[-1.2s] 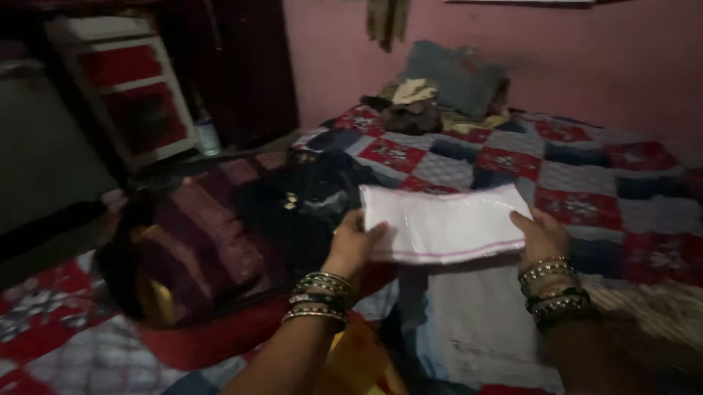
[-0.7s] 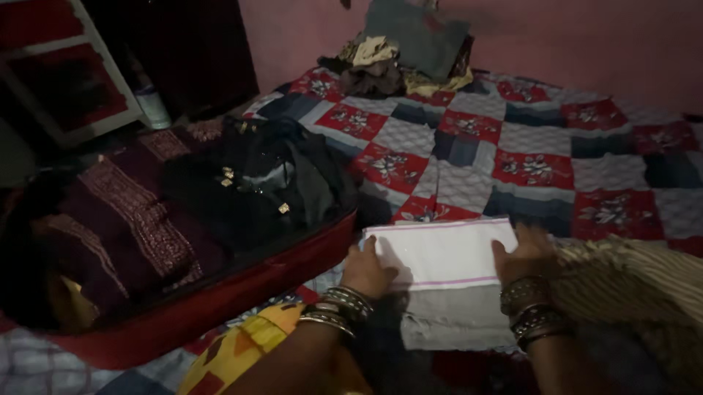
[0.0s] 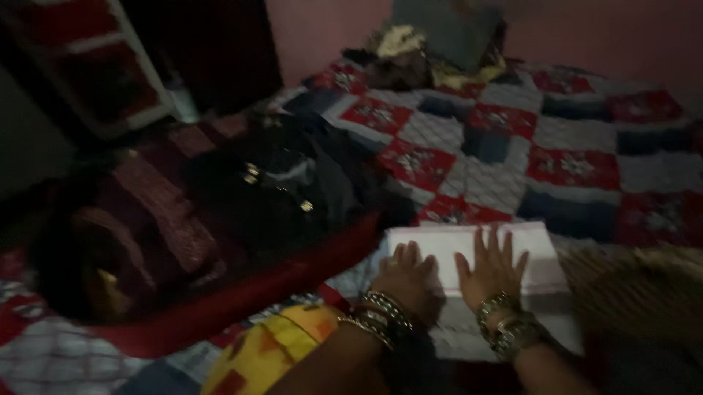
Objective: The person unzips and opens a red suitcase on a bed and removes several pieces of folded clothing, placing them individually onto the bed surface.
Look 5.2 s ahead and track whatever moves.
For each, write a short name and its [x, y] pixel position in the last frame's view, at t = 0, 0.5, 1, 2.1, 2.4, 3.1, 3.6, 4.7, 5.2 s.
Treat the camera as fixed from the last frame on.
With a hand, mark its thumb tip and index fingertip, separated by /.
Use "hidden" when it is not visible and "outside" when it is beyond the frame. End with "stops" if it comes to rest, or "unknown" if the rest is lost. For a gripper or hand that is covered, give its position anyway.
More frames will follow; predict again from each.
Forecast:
black garment with gold ornaments: [267, 184] [267, 184] [267, 184] [276, 167] [290, 161] [291, 163] [224, 160] [257, 169] [274, 153]
left hand: [437, 302]/[428, 259] [308, 200]/[293, 163] [171, 240]/[143, 210] [190, 199]/[182, 178] [190, 200]/[186, 179] [188, 206]/[175, 184] [196, 173]/[185, 166] [220, 142]/[231, 153] [192, 130]/[203, 125]
right hand: [457, 253]/[481, 227] [315, 193]/[327, 153] [240, 208]/[252, 172] [255, 173]/[271, 159] [279, 157]/[291, 170] [291, 172]/[301, 165] [195, 131]/[192, 112] [249, 147]/[263, 112] [267, 125]/[278, 116]

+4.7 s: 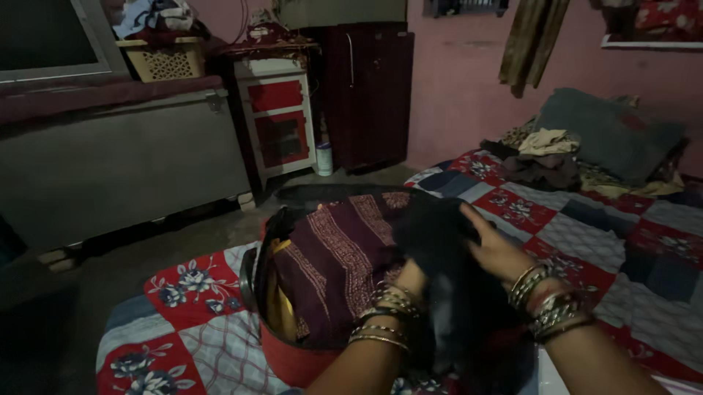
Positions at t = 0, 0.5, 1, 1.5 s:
black garment with gold ornaments: [442, 250] [467, 241] [453, 236] [406, 234]
left hand: [443, 229]/[430, 234] [441, 220]/[425, 211] [452, 265]/[424, 223] [376, 213]/[371, 193]
right hand: [459, 235]/[466, 205] [481, 221]/[479, 211] [472, 220]/[460, 211] [470, 215]/[457, 213]

